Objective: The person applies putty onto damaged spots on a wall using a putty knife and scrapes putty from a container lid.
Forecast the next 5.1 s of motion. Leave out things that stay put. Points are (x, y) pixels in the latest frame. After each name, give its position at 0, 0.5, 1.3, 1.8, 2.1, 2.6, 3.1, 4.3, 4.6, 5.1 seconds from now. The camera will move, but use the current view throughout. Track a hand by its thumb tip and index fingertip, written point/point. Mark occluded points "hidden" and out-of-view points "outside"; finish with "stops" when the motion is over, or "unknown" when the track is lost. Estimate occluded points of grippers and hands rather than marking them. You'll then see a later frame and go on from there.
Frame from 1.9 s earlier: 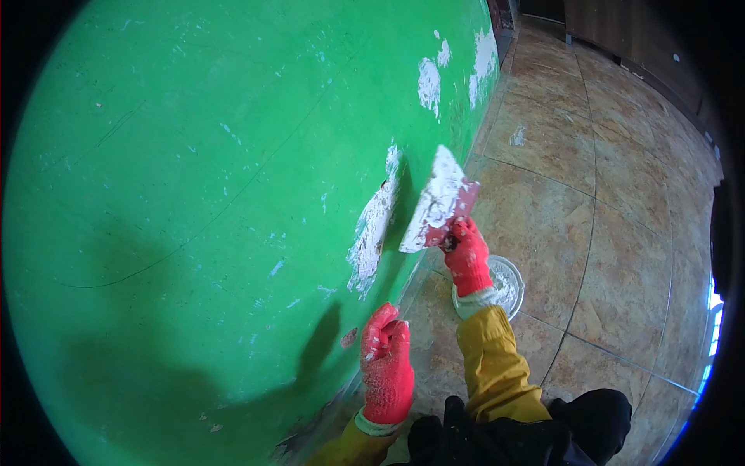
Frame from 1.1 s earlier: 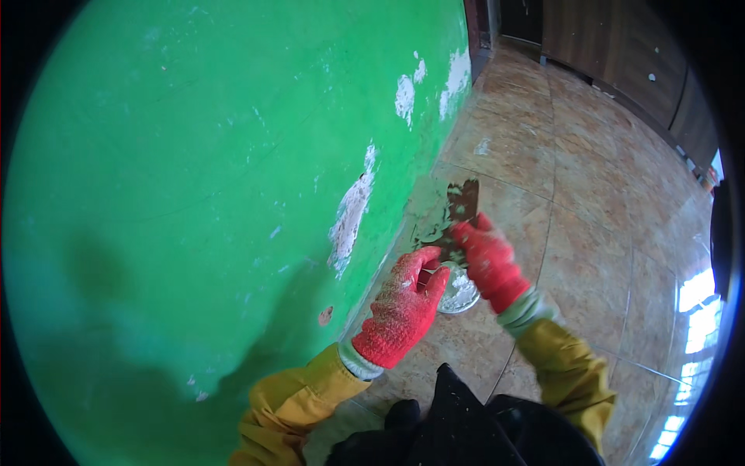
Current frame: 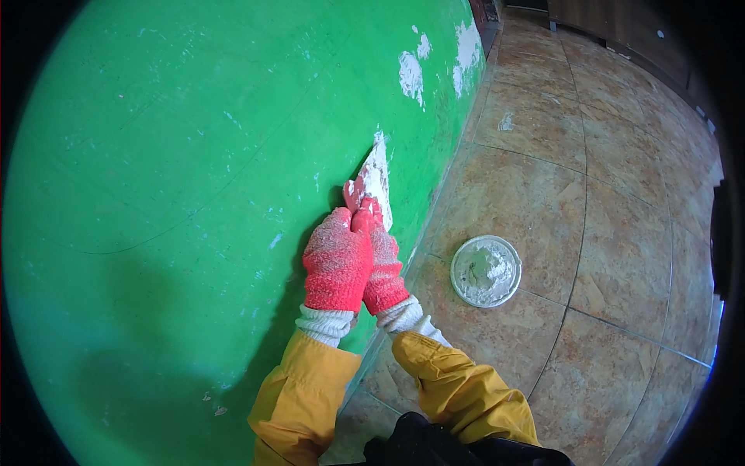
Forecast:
wide red putty knife: (370, 186) (368, 239) (408, 240) (375, 253) (422, 254) (402, 183) (392, 184) (379, 181) (380, 187) (409, 235)
left hand: (367, 211)/(351, 224) (369, 275)/(352, 285) (413, 295)/(394, 278) (381, 272)/(365, 277) (413, 319)/(403, 301) (380, 340)/(386, 324) (385, 335)/(393, 323) (397, 319)/(405, 307) (397, 319)/(405, 307) (380, 334)/(389, 322)
right hand: (346, 229)/(361, 206) (355, 284)/(363, 260) (407, 283)/(417, 251) (380, 298)/(372, 278) (441, 277)/(437, 252) (432, 179)/(423, 166) (419, 173)/(407, 161) (408, 162)/(394, 155) (407, 174)/(393, 164) (430, 235)/(424, 224)

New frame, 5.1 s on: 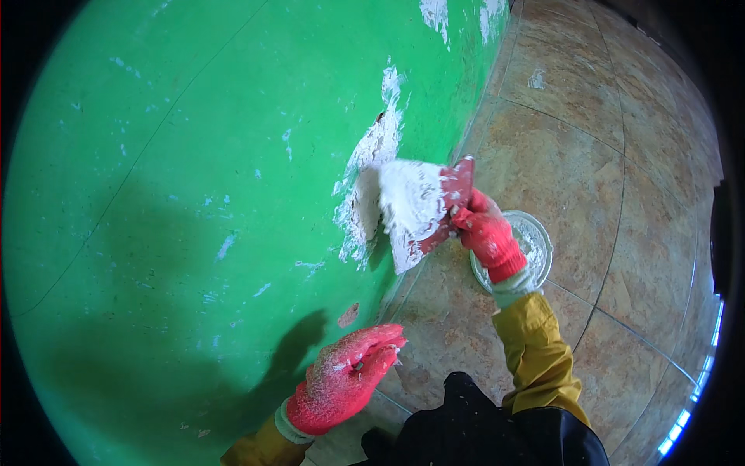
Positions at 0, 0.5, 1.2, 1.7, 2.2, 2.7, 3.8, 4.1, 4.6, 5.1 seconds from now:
wide red putty knife: (424, 207) (450, 197) (419, 163) (403, 153) (397, 157) (380, 192) (365, 223) (358, 247) (411, 260) (363, 267)
left hand: (385, 351)/(397, 331) (378, 366)/(390, 345) (382, 359)/(392, 340) (401, 351)/(412, 334) (413, 346)/(424, 327) (409, 344)/(418, 325) (345, 382)/(356, 358) (364, 390)/(375, 367) (377, 395)/(387, 370) (381, 401)/(393, 377)
right hand: (452, 210)/(444, 195) (475, 217)/(471, 198) (449, 174)/(446, 147) (445, 147)/(432, 127) (440, 154)/(428, 134) (421, 183)/(411, 166) (345, 286)/(367, 237) (338, 309)/(353, 267) (401, 309)/(421, 263) (361, 329)/(368, 284)

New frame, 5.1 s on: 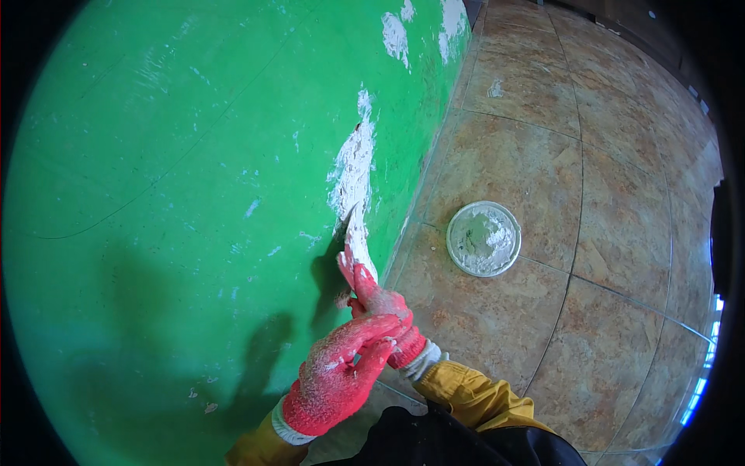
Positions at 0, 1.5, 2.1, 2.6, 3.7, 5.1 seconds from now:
wide red putty knife: (356, 250) (404, 250) (416, 256) (527, 239) (500, 232) (486, 232)
left hand: (380, 343)/(388, 322) (402, 351)/(410, 333) (416, 362)/(416, 356) (445, 335)/(441, 336) (450, 258)/(441, 249) (447, 245)/(442, 229)
right hand: (358, 306)/(361, 265) (426, 274)/(420, 254) (446, 281)/(438, 262) (552, 240)/(550, 226) (530, 224)/(521, 218) (509, 226)/(505, 219)

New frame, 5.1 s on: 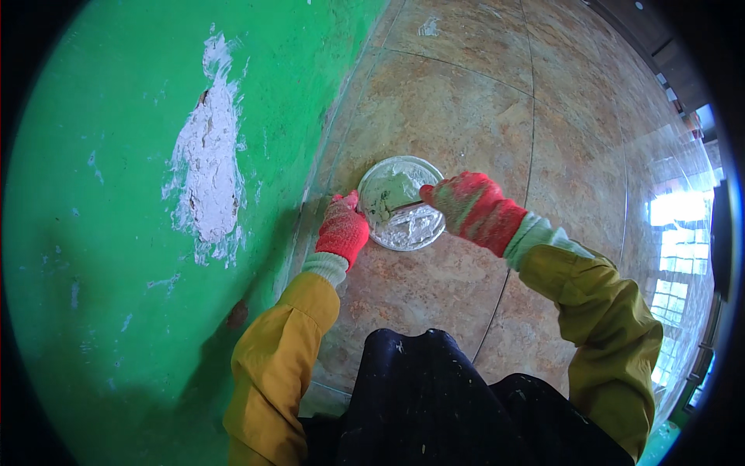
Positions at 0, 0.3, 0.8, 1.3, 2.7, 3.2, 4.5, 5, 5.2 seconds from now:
wide red putty knife: (407, 206) (407, 197) (432, 213) (311, 161) (216, 181) (307, 145) (248, 144) (251, 166) (250, 174)
left hand: (359, 214)/(352, 193) (358, 216)/(349, 201) (351, 239)/(352, 233) (265, 314)/(259, 296) (232, 370)/(218, 340) (323, 291)/(357, 262) (324, 200)/(296, 165) (298, 213)/(295, 182) (278, 223)/(294, 187)
right hand: (439, 201)/(433, 190) (433, 188)/(423, 177) (450, 203)/(441, 199) (351, 180)/(344, 143) (240, 276)/(231, 223) (345, 144)/(337, 120) (249, 178)/(256, 170) (247, 211)/(236, 173) (250, 222)/(234, 170)

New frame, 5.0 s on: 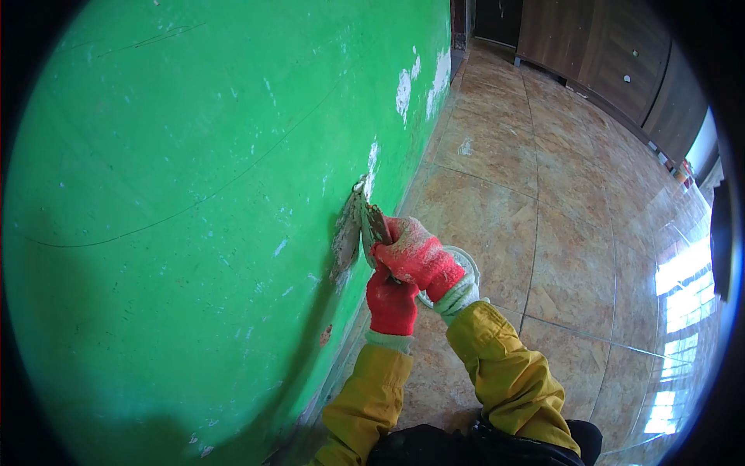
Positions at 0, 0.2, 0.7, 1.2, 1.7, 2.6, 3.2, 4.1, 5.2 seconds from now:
wide red putty knife: (374, 228) (370, 234) (361, 247) (352, 260) (345, 276) (379, 285) (347, 265) (349, 257) (366, 200)
left hand: (393, 265)/(391, 246) (378, 270)/(389, 250) (371, 287)/(378, 267) (362, 302)/(368, 287) (351, 316)/(360, 300) (365, 311)/(386, 300) (321, 313)/(352, 297) (347, 299)/(372, 289) (373, 319)/(389, 313)
right hand: (379, 250)/(369, 229) (374, 259)/(364, 227) (364, 270)/(360, 251) (358, 292)/(351, 249) (345, 309)/(345, 266) (381, 302)/(379, 288) (328, 303)/(348, 263) (343, 291)/(352, 256) (385, 248)/(379, 217)

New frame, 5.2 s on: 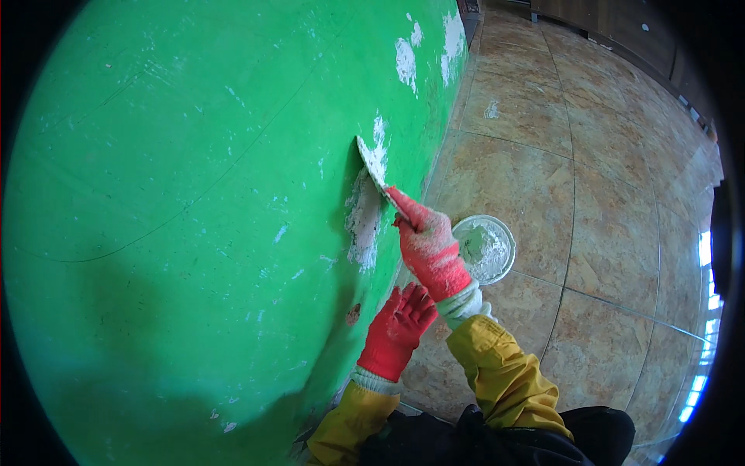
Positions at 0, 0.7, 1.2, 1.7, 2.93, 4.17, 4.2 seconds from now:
wide red putty knife: (377, 175) (378, 214) (380, 240) (380, 247) (421, 224) (373, 222) (377, 223)
left hand: (399, 295)/(417, 288) (506, 289)/(503, 280) (407, 291)/(421, 283) (377, 285)/(392, 270) (385, 310)/(395, 294) (409, 310)/(413, 295) (408, 308)/(411, 292)
right hand: (403, 221)/(392, 189) (391, 250)/(383, 215) (392, 273)/(383, 242) (386, 278)/(379, 255) (447, 232)/(441, 212) (386, 265)/(383, 239) (392, 264)/(389, 240)

